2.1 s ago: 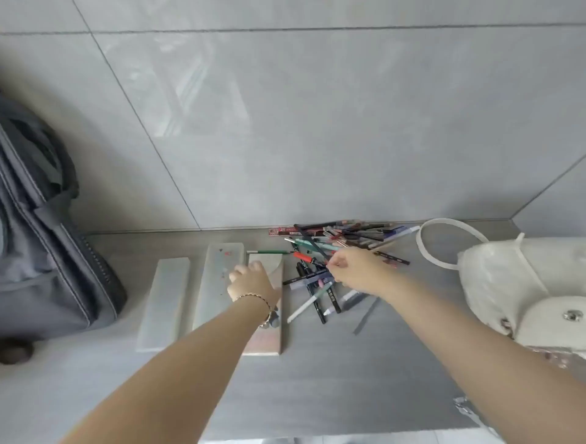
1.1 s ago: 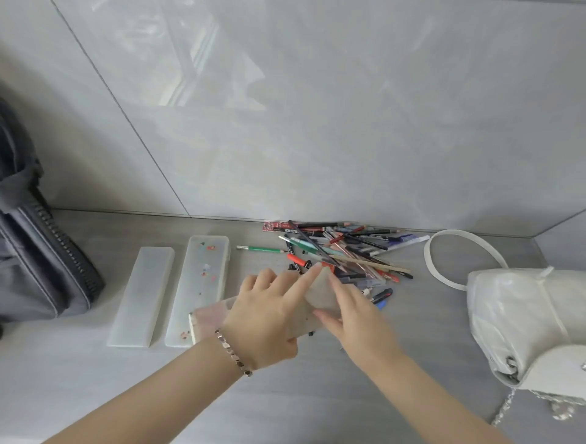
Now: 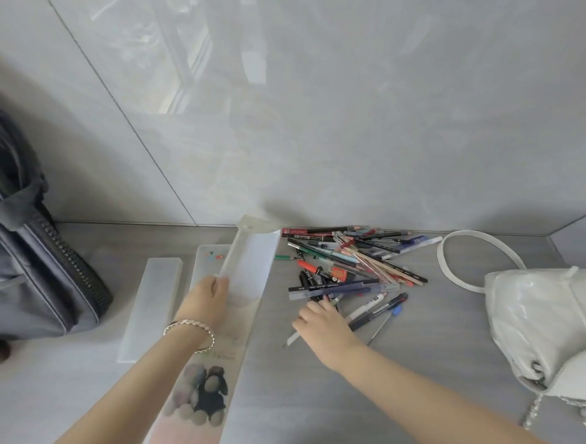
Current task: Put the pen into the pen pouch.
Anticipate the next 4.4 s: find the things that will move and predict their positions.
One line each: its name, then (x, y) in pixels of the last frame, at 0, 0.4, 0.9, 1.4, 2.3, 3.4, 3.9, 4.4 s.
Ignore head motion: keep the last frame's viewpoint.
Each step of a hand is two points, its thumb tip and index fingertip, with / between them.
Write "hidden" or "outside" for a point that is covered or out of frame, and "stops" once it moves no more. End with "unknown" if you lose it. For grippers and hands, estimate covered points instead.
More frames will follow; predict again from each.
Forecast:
pen pouch with plush toy print: (220, 334) (224, 333) (257, 347) (281, 352) (256, 342) (270, 349) (305, 357) (303, 358)
pair of dark and white gel pens: (309, 325) (317, 295) (352, 253) (303, 320) (316, 314) (316, 314) hidden hidden
bunch of blue and black pens: (375, 313) (375, 313) (375, 313) (375, 313) (407, 305) (408, 312) (376, 291) (332, 336)
left hand: (222, 278)/(222, 299) (226, 279)/(222, 302) (263, 289)/(260, 311) (282, 296)/(280, 320) (249, 289)/(250, 315) (271, 291)/(268, 317) (307, 298)/(303, 323) (303, 299)/(298, 325)
right hand: (319, 344)/(305, 337) (328, 298)/(321, 287) (347, 240)/(348, 222) (297, 305)/(290, 295) (412, 299)/(389, 290) (393, 320)/(407, 291) (342, 272)/(358, 252) (322, 299)/(315, 284)

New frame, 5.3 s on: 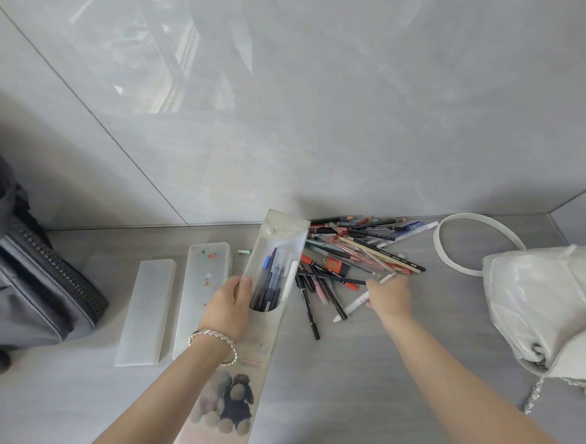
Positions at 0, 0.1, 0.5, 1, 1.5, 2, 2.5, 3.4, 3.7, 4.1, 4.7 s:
pen pouch with plush toy print: (251, 330) (248, 331) (247, 339) (255, 347) (280, 356) (278, 346) (219, 330) (227, 340) (257, 344) (273, 348) (280, 350)
white pen and black pen pair: (362, 298) (380, 288) (348, 301) (351, 283) (321, 285) (290, 312) (233, 283) stops
bunch of black markers: (309, 311) (309, 311) (309, 311) (309, 311) (304, 304) (300, 297) (295, 290) (307, 261) (351, 238) (299, 288) (296, 317)
left hand: (246, 275)/(245, 300) (241, 275)/(240, 301) (239, 284)/(238, 309) (250, 291)/(248, 316) (275, 297)/(272, 323) (271, 288)/(271, 314) (209, 279)/(212, 302) (217, 286)/(221, 308) (247, 289)/(249, 311) (263, 293)/(262, 319) (273, 294)/(275, 317)
right hand: (369, 282)/(384, 281) (385, 270)/(396, 265) (320, 281)/(329, 283) (326, 252)/(327, 226) (317, 250)/(327, 234) (287, 282)/(285, 272) (300, 294)/(299, 283) (314, 258)/(322, 264) (341, 219)/(342, 216) (295, 264)/(289, 246) (291, 295)/(293, 285)

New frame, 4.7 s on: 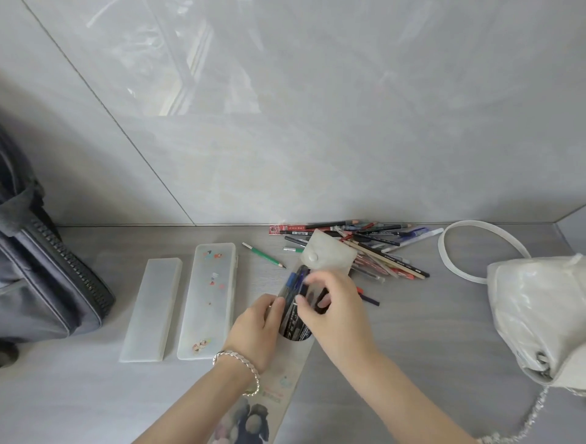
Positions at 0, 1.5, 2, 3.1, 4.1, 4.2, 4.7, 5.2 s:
pen pouch with plush toy print: (284, 350) (247, 333) (274, 342) (289, 357) (275, 329) (278, 318) (286, 311) (292, 325)
bunch of black markers: (302, 316) (300, 295) stops
red marker and red gel pen pair: hidden (352, 253) (336, 253) (327, 296) (311, 274) stops
white gel pen: (417, 238) (417, 238) (417, 238) (417, 238) (417, 238) (417, 238) (421, 237) (421, 203)
left hand: (279, 294)/(281, 317) (239, 281)/(239, 306) (266, 285)/(268, 310) (280, 297)/(286, 317) (273, 273)/(277, 293) (274, 266)/(277, 287) (279, 264)/(286, 280) (285, 270)/(293, 287)
right hand: (297, 295)/(299, 286) (358, 261)/(363, 254) (316, 270)/(321, 265) (318, 280)/(340, 237) (358, 245)/(353, 239) (396, 236)/(392, 228) (401, 238)/(415, 238) (410, 204)/(439, 184)

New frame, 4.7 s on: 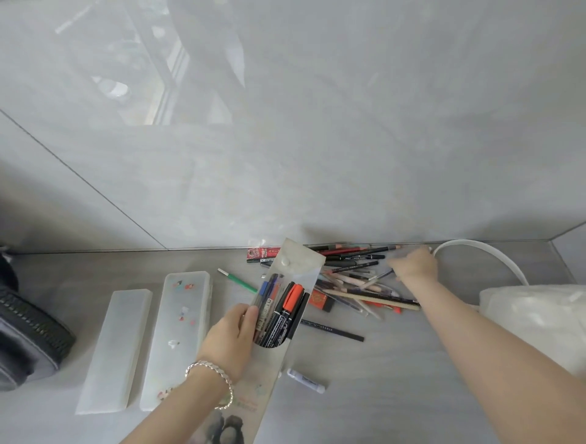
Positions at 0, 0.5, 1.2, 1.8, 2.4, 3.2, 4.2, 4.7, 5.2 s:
pen pouch with plush toy print: (258, 357) (263, 376) (278, 430) outside outside (258, 433) (245, 435) outside outside
white gel pen: (410, 258) (406, 237) (371, 308) (337, 360) (343, 415) outside (391, 378) (283, 443) (325, 390)
clear pen with blue cap: (393, 260) (385, 263) (309, 383) (302, 431) (314, 418) (322, 364) (356, 373) (330, 412) outside
left hand: (252, 301)/(259, 321) (257, 311)/(266, 331) (270, 353)/(271, 385) (261, 367)/(264, 404) (267, 377)/(267, 411) (250, 360)/(250, 395) (241, 363)/(241, 396) (261, 369)/(267, 405) (267, 364)/(268, 398)
right hand: (389, 259)/(404, 258) (394, 236)/(426, 213) (379, 276)/(363, 288) (339, 333)/(319, 346) (380, 316)/(349, 321) (364, 365)/(351, 346) (378, 363)/(369, 341) (281, 400)/(271, 387) (313, 333)/(316, 322)

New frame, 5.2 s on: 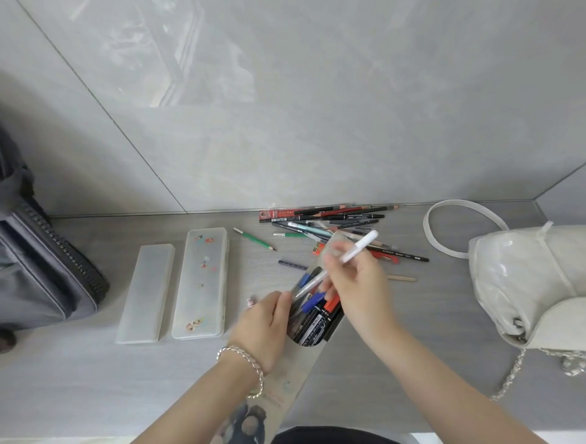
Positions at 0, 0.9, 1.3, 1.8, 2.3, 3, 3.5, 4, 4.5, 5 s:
pen pouch with plush toy print: (293, 350) (283, 352) (273, 355) (289, 359) (295, 354) (303, 335) (310, 340) (310, 342) (329, 302) (324, 291)
white gel pen: (336, 265) (302, 300) (302, 300) (302, 300) hidden hidden hidden hidden hidden hidden
clear pen with blue cap: (308, 307) (303, 316) (303, 316) (303, 316) (303, 300) (320, 282) (320, 282) (320, 282) (320, 282) hidden
left hand: (284, 284)/(285, 313) (274, 285)/(274, 317) (281, 293)/(271, 321) (294, 306)/(282, 330) (284, 286)/(287, 313) (289, 267)/(294, 297) (302, 274)/(306, 302) (311, 270)/(314, 293) (300, 353)/(272, 268) (283, 340)/(271, 277)
right hand: (323, 254)/(326, 245) (325, 290)/(330, 252) (349, 279)/(339, 255) (366, 249)/(361, 259) (312, 280)/(313, 254) (336, 269)/(353, 244) (338, 255)/(341, 255) (332, 256)/(340, 257) (371, 249)/(380, 259) (354, 260)/(358, 254)

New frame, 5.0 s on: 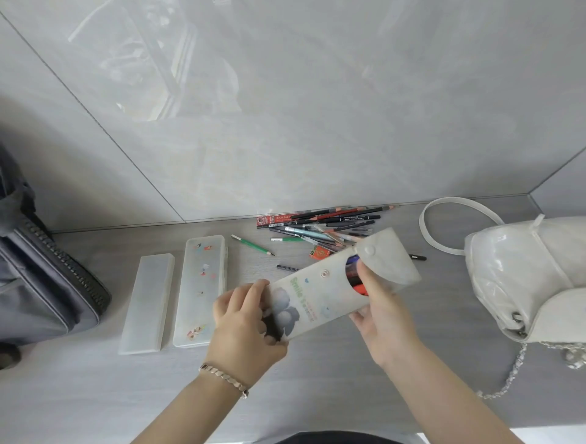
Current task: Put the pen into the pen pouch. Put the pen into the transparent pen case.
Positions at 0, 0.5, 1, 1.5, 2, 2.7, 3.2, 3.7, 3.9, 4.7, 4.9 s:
pen pouch with plush toy print: (320, 293) (306, 297) (290, 316) (299, 315) (301, 316) (286, 323) (153, 278) (149, 288) stops
transparent pen case with stickers: (201, 290) (201, 290) (201, 290) (201, 290) (201, 290) (201, 290) (201, 290) (201, 290) (201, 285) (286, 305) (291, 312)
left hand: (282, 343)/(268, 281) (289, 335)/(275, 277) (261, 334)/(268, 285) (257, 305)/(288, 278) (257, 301)/(287, 287) (266, 323)/(266, 288) (183, 294)/(145, 299) (235, 293)/(203, 264) (225, 292)/(206, 264) (320, 322)/(284, 261) (322, 331)/(286, 264)
right hand: (348, 261)/(352, 254) (341, 291)/(348, 251) (332, 330)/(333, 314) (348, 318)/(348, 319) (338, 335)/(361, 326) (309, 316)/(303, 286) (310, 290)/(304, 286) (309, 317)/(301, 315) (312, 322)/(305, 321) (295, 279)/(287, 262) (307, 284)/(310, 255)

